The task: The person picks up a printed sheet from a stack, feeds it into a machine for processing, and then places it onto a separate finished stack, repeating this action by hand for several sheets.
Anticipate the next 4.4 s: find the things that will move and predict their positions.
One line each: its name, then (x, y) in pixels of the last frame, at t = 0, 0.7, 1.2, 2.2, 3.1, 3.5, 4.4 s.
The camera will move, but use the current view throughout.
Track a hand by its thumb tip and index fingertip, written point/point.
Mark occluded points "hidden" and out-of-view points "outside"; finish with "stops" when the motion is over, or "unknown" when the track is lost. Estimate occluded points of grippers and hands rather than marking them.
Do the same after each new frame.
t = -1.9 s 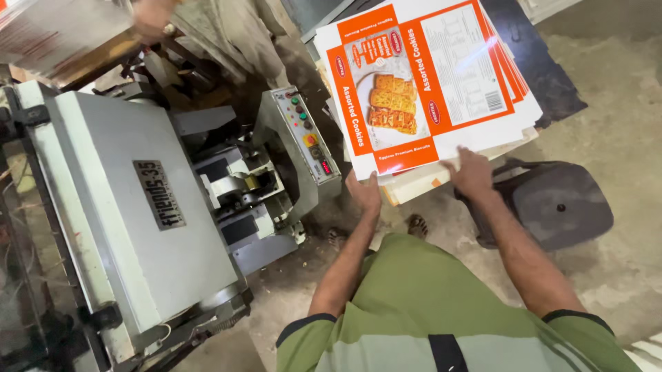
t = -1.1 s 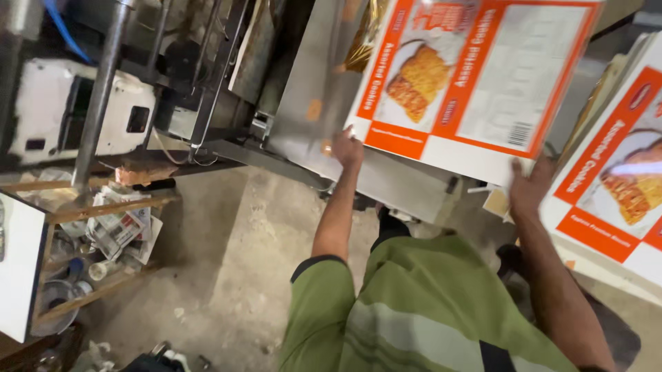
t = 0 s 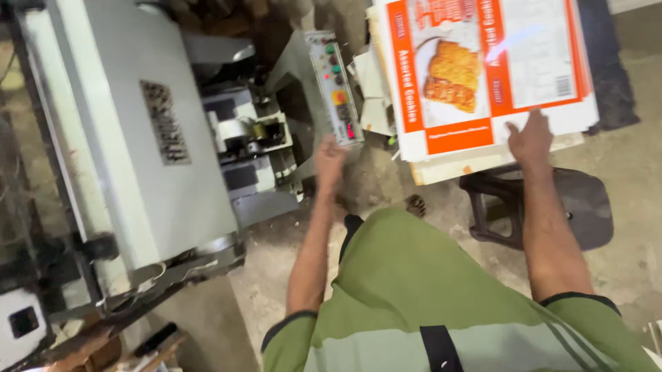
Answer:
orange and white cookie carton sheet: (219, 136) (124, 178) hidden hidden hidden hidden hidden
orange and white cookie carton sheet: (488, 57) (423, 47) (293, 75) hidden (178, 137) hidden hidden
orange and white cookie carton sheet: hidden (516, 64) (516, 64) (484, 51) (364, 22) (301, 84) hidden
orange and white cookie carton sheet: hidden hidden hidden hidden (485, 85) (485, 85) (481, 40)
left hand: (347, 143)/(338, 132) (287, 130)/(266, 110) (232, 188)/(224, 180) (386, 133)/(368, 117) (257, 154)/(246, 142) (237, 191)/(231, 184) (391, 103)/(375, 92)
right hand: (510, 118)/(537, 101) (490, 139)/(490, 128) (340, 135)/(349, 116) (504, 119)/(535, 102) (430, 108)/(432, 91) (346, 146)/(349, 134) (491, 94)/(513, 79)

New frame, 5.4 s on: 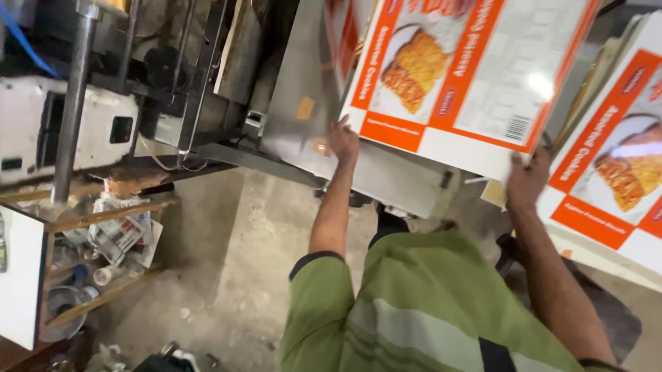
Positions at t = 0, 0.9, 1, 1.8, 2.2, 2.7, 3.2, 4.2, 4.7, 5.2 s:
orange and white cookie carton sheet: (471, 57) hidden hidden (343, 64) hidden hidden hidden hidden hidden hidden
orange and white cookie carton sheet: (621, 165) (621, 165) (629, 154) (613, 89) (458, 63) (390, 74) (382, 72) (359, 66) hidden hidden
orange and white cookie carton sheet: hidden hidden hidden (634, 181) (634, 181) (634, 181) (617, 161) (540, 67) (429, 85) hidden
left hand: (350, 127)/(349, 113) (377, 114)/(381, 105) (430, 124)/(432, 115) (475, 103)/(477, 77) (350, 129)/(349, 118) (311, 127)/(310, 121) (484, 147)/(479, 134) (402, 121)/(399, 103) (331, 136)/(330, 131) (338, 111)/(340, 102)
right hand: (516, 155)/(533, 144) (569, 174)/(600, 163) (615, 197)/(653, 197) (641, 216)/(641, 202) (504, 138)/(520, 126) (461, 154)/(468, 138) (626, 220)/(660, 224) (593, 177)/(613, 165) (477, 156)/(485, 145) (570, 227)/(567, 221)

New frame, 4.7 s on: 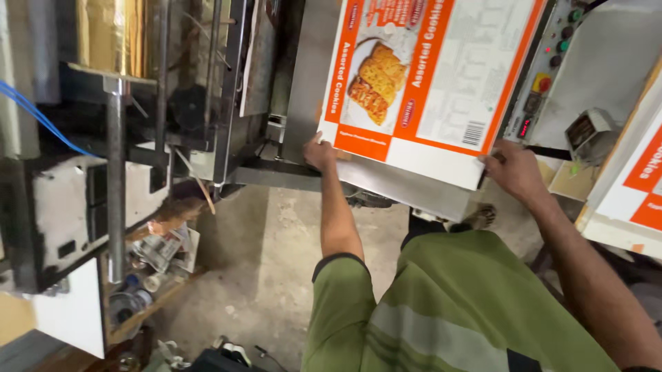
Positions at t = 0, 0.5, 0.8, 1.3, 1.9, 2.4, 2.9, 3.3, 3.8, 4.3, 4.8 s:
orange and white cookie carton sheet: (636, 176) (636, 176) outside outside (457, 47) (381, 57) (367, 63) (354, 69) (335, 77) hidden hidden
orange and white cookie carton sheet: hidden hidden hidden outside outside outside outside outside (635, 51) (429, 44) (408, 49)
left hand: (322, 138)/(320, 132) (315, 131)/(317, 120) (506, 162)/(497, 142) (562, 145)/(559, 129) (351, 130)/(347, 117) (305, 123)/(304, 117) (484, 139)/(479, 131) (540, 162)/(529, 148) (445, 118)/(437, 94) (330, 132)/(326, 122) (336, 115)/(338, 102)
right hand: (479, 158)/(489, 144) (588, 248)/(584, 240) outside outside (513, 141)/(534, 126) (467, 153)/(467, 132) (643, 204)/outside (655, 207)/outside outside (489, 147)/(496, 135) (562, 152)/(582, 133)

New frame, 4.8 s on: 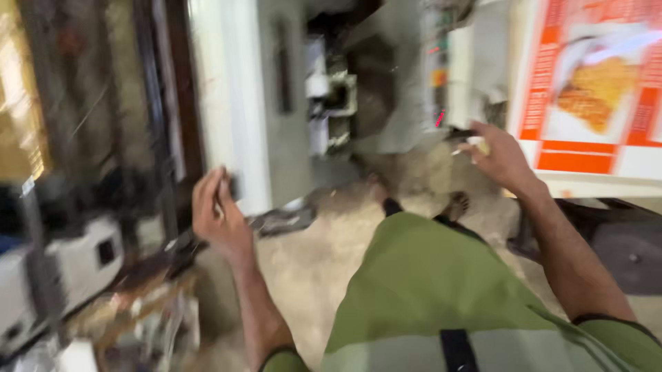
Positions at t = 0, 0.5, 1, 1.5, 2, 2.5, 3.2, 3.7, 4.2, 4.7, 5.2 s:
orange and white cookie carton sheet: (299, 98) (271, 112) (238, 130) hidden hidden hidden hidden hidden hidden hidden hidden
orange and white cookie carton sheet: (600, 88) (563, 68) (532, 45) (353, 81) (269, 122) (263, 126) (252, 132) hidden hidden hidden hidden
orange and white cookie carton sheet: hidden hidden (596, 92) (596, 92) (596, 92) (570, 68) (523, 37) (352, 85) (244, 116) stops
orange and white cookie carton sheet: hidden hidden hidden hidden hidden hidden (577, 112) (577, 112) (577, 112) (563, 60) (550, 61)
left hand: (229, 183)/(229, 171) (472, 154)/(457, 143) (403, 117)/(395, 96) (288, 175)/(282, 165) (242, 179)/(239, 170) (444, 139)/(426, 121) (388, 116)/(379, 93) (293, 172)/(287, 163) (245, 181)/(241, 172) (441, 146)/(428, 139) (435, 105)/(424, 87)
right hand: (466, 148)/(479, 125) (551, 162)/(579, 149) (598, 169)/(593, 158) (414, 154)/(425, 132) (379, 174)/(380, 154) (561, 146)/(597, 137) (597, 148)/(592, 145) (423, 150)/(430, 135) (396, 173)/(398, 156) (547, 155)/(579, 146) (599, 160)/(603, 151)

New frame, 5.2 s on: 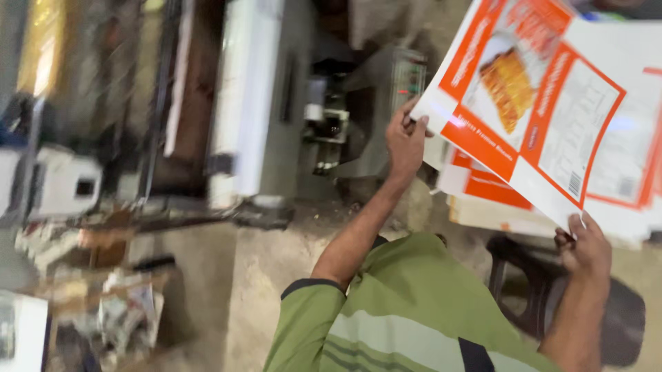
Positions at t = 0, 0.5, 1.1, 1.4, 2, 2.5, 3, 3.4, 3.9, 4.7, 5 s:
orange and white cookie carton sheet: (533, 103) (361, 88) (299, 103) (293, 102) (282, 100) (272, 98) hidden hidden hidden hidden hidden
orange and white cookie carton sheet: (626, 145) (626, 145) (626, 145) (555, 120) (549, 107) (414, 63) (340, 94) hidden hidden (286, 88) hidden
orange and white cookie carton sheet: hidden hidden hidden hidden (589, 149) (589, 149) (589, 149) (589, 149) (542, 133) (399, 64) (347, 90)
left hand: (422, 121)/(414, 103) (294, 163)/(290, 153) (253, 163)/(253, 158) (315, 154)/(318, 145) (451, 139)/(445, 123) (316, 143)/(313, 131) (277, 166)/(276, 162) (256, 144)/(256, 137) (458, 186)/(444, 173) (316, 145)/(311, 134) (290, 163)/(286, 155)
right hand: (576, 208)/(583, 203) (418, 168)/(431, 151) (375, 168)/(383, 153) (506, 176)/(533, 168) (575, 202)/(607, 206) (477, 144)/(486, 126) (382, 154)/(390, 146) (439, 150)/(449, 137) (524, 205)/(549, 200) (460, 142)/(470, 127) (402, 152)/(409, 144)

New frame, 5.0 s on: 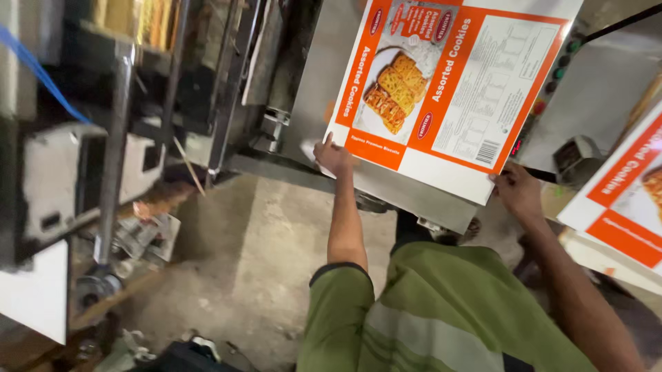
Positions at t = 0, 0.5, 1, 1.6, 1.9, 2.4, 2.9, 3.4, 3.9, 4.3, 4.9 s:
orange and white cookie carton sheet: (445, 83) (359, 80) (359, 80) (359, 80) (359, 80) hidden hidden hidden hidden hidden hidden
orange and white cookie carton sheet: (631, 181) (631, 181) (644, 155) outside (522, 74) (425, 83) (408, 86) (387, 90) (363, 95) hidden hidden
orange and white cookie carton sheet: hidden hidden hidden (648, 206) (648, 206) (648, 206) outside outside (646, 131) (457, 70) hidden
left hand: (335, 145)/(331, 133) (323, 129)/(327, 118) (505, 183)/(491, 161) (509, 136)/(505, 97) (379, 132)/(378, 120) (325, 135)/(323, 140) (383, 133)/(384, 125) (531, 204)/(526, 183) (465, 144)/(464, 123) (348, 140)/(345, 130) (334, 112)/(336, 102)
right hand: (491, 175)/(497, 165) (520, 190)/(528, 167) (588, 225)/(621, 225) outside (575, 179)/(595, 164) (464, 167)/(478, 159) (590, 209)/(625, 203) (598, 244)/(619, 239) (654, 242)/(659, 229) (504, 160)/(522, 147) (539, 182)/(556, 163)

